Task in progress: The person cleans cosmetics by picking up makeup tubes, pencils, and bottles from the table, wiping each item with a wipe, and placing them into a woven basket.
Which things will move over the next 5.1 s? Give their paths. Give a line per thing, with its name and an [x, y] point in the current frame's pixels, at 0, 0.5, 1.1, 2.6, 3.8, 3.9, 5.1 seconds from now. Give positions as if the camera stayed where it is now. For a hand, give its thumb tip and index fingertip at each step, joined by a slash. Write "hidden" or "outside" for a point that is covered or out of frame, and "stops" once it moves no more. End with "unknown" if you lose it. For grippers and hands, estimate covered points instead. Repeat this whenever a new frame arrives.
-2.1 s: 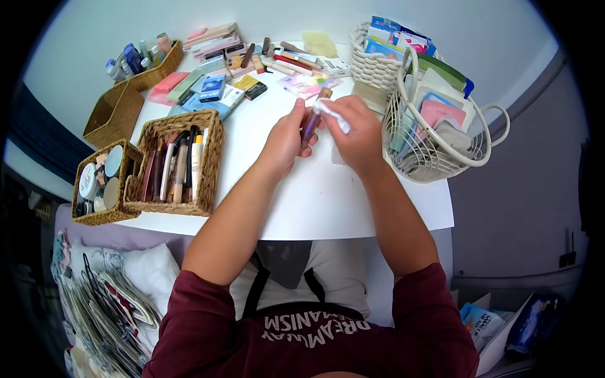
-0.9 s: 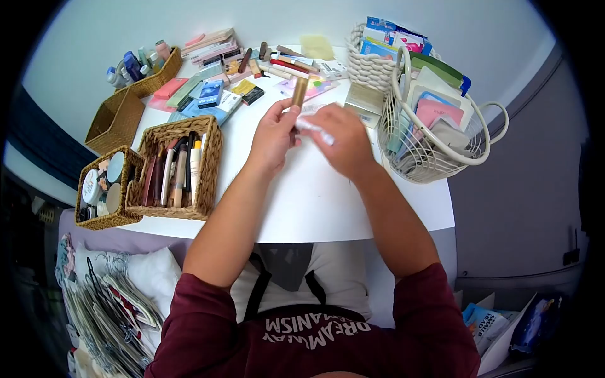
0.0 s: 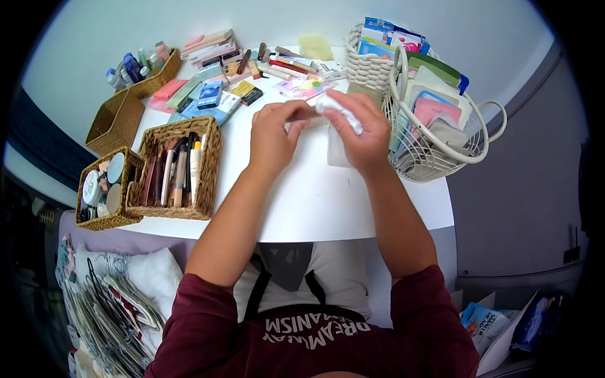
white wipe: [339, 111] [339, 114] [321, 128] [180, 164] [327, 62] [328, 63] [315, 118]
brown makeup tube with gold cap: [304, 113] [310, 114] [288, 108] [148, 181] hidden hidden [160, 176]
cream makeup tube: [275, 72] [275, 72] [275, 72] [275, 72] [283, 77] [283, 78] [301, 109]
left hand: [303, 123]/[303, 107] [305, 123]/[305, 105] [277, 98]/[294, 102] [154, 174]/[155, 153] [275, 71]/[275, 70] [274, 72]/[276, 72] [293, 105]/[313, 102]
right hand: [325, 114]/[329, 97] [328, 113]/[332, 101] [312, 131]/[317, 118] [171, 170]/[176, 157] [318, 62]/[325, 57] [319, 62]/[327, 58] [310, 121]/[306, 109]

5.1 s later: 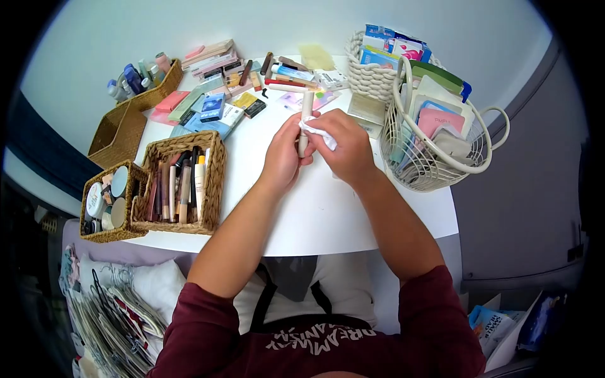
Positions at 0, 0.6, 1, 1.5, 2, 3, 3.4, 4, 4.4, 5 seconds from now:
white wipe: [320, 133] [308, 146] [336, 121] [307, 155] [313, 140] [309, 150] [316, 141] [329, 125] [337, 115] [319, 137]
cream makeup tube: [305, 123] [290, 132] [299, 126] [290, 120] [305, 125] [291, 119] [311, 123] [305, 128] [312, 127] [286, 117]
left hand: [297, 119]/[317, 116] [277, 117]/[297, 123] [283, 113]/[310, 124] [279, 113]/[300, 116] [288, 115]/[311, 126] [287, 114]/[297, 117] [292, 115]/[316, 123] [309, 133]/[307, 118] [314, 136]/[311, 121] [278, 111]/[294, 112]
right hand: [315, 135]/[311, 124] [304, 151]/[298, 141] [328, 122]/[329, 108] [303, 157]/[295, 148] [308, 143]/[303, 133] [306, 152]/[300, 143] [312, 141]/[307, 130] [320, 128]/[322, 114] [330, 115]/[334, 106] [312, 137]/[309, 119]

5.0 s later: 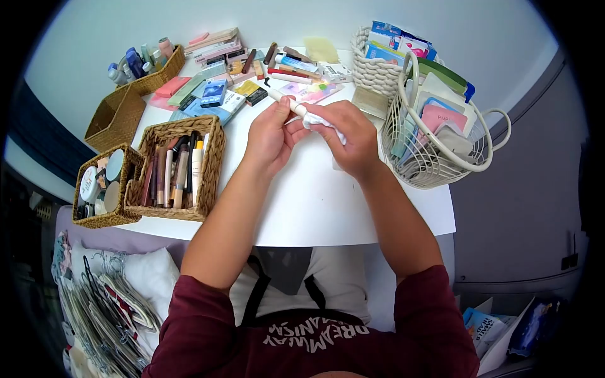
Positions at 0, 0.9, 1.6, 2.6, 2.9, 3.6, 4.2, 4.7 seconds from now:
white wipe: [323, 125] [313, 122] [190, 153] [345, 63] [343, 73] [343, 108] [329, 121] [313, 141]
cream makeup tube: [290, 104] [283, 110] [162, 180] hidden hidden [170, 181] stops
cream makeup tube: [291, 78] [291, 78] [291, 78] [300, 80] [301, 82] [312, 107] [313, 129] [288, 102]
left hand: [281, 98]/[298, 100] [286, 113]/[289, 105] [157, 169]/[165, 144] [289, 83]/[296, 73] [291, 79]/[292, 73] [302, 95]/[321, 102] [309, 111]/[326, 117] [284, 100]/[298, 95]
right hand: [316, 124]/[314, 105] [304, 122]/[305, 110] [180, 158]/[185, 146] [342, 64]/[347, 56] [337, 74]/[341, 65] [335, 106]/[339, 93] [324, 121]/[323, 108] [311, 146]/[305, 137]

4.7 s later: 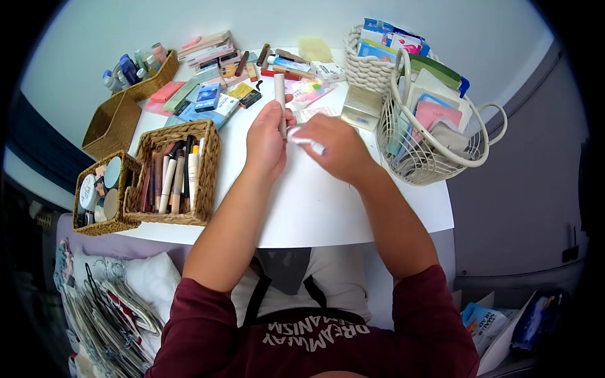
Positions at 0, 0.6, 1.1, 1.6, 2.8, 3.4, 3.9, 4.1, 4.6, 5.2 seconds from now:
white wipe: [306, 142] [302, 141] [335, 111] [320, 125] [314, 130] [319, 125] [339, 108] [329, 113] [345, 106] [320, 129]
cream makeup tube: [281, 104] [295, 108] [312, 122] [291, 108] [295, 113] [310, 119] [305, 113] [306, 117] [296, 107] [288, 110]
left hand: [276, 103]/[290, 97] [278, 102]/[305, 106] [302, 108]/[321, 121] [286, 106]/[301, 104] [283, 100]/[308, 106] [291, 105]/[317, 112] [303, 119]/[303, 105] [303, 124]/[306, 109] [308, 116]/[304, 112] [274, 98]/[296, 102]
right hand: [305, 147]/[298, 138] [301, 144]/[292, 135] [329, 114]/[329, 100] [317, 130]/[311, 118] [309, 134]/[302, 122] [317, 129]/[310, 116] [328, 111]/[330, 97] [324, 115]/[326, 103] [333, 107]/[338, 94] [312, 133]/[310, 118]

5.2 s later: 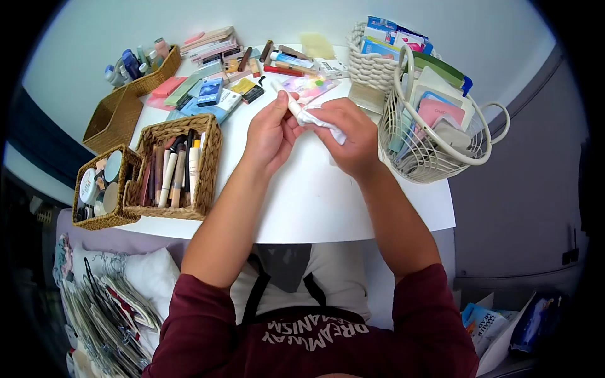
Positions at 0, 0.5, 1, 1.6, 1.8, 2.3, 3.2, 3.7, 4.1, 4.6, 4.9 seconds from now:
white wipe: [322, 124] [287, 120] [164, 159] [244, 111] [324, 64] [338, 64] [344, 102] [323, 116] [310, 144] [323, 123] [308, 147]
cream makeup tube: [291, 104] [249, 107] [137, 162] hidden hidden hidden [162, 174] stops
red makeup tube: [284, 71] [284, 71] [284, 71] [284, 71] [284, 71] [291, 72] [303, 113] [312, 123] [301, 111] [313, 125] [299, 111]
left hand: [277, 92]/[298, 97] [257, 112]/[265, 102] [146, 167]/[148, 147] [202, 134]/[199, 114] [277, 87]/[276, 73] [279, 72]/[280, 68] [295, 93]/[319, 101] [294, 104]/[317, 109] [292, 100]/[309, 97] [294, 100]/[322, 116] [281, 98]/[309, 99]
right hand: [314, 128]/[312, 112] [279, 125]/[284, 114] [155, 165]/[159, 153] [233, 112]/[241, 101] [314, 64]/[321, 56] [333, 64]/[338, 57] [338, 102]/[342, 92] [319, 121]/[317, 106] [309, 147]/[304, 137] [320, 129]/[316, 117] [308, 149]/[301, 140]

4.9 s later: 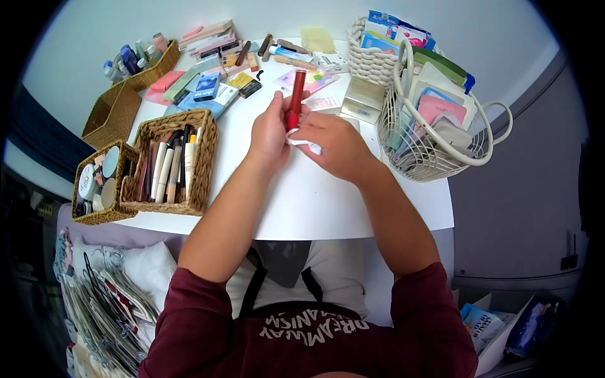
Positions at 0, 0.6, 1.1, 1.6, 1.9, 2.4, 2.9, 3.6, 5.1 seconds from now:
white wipe: [303, 143] [315, 119] [344, 105] [306, 133] [341, 106] [312, 133] [331, 115] [350, 101] [172, 158]
red makeup tube: [295, 106] [310, 112] [310, 104] [308, 104] [307, 101] [304, 117] [307, 115] [300, 105] [134, 179]
left hand: [276, 93]/[306, 94] [293, 98]/[314, 107] [310, 106]/[320, 109] [287, 95]/[312, 94] [307, 102]/[317, 105] [297, 99]/[312, 99] [314, 119]/[317, 104] [286, 88]/[293, 89] [117, 129]/[139, 136]
right hand: [303, 145]/[296, 136] [312, 124]/[307, 113] [333, 105]/[335, 91] [304, 137]/[297, 126] [332, 107]/[331, 94] [311, 134]/[303, 125] [322, 116]/[323, 102] [334, 104]/[339, 93] [162, 168]/[166, 153]

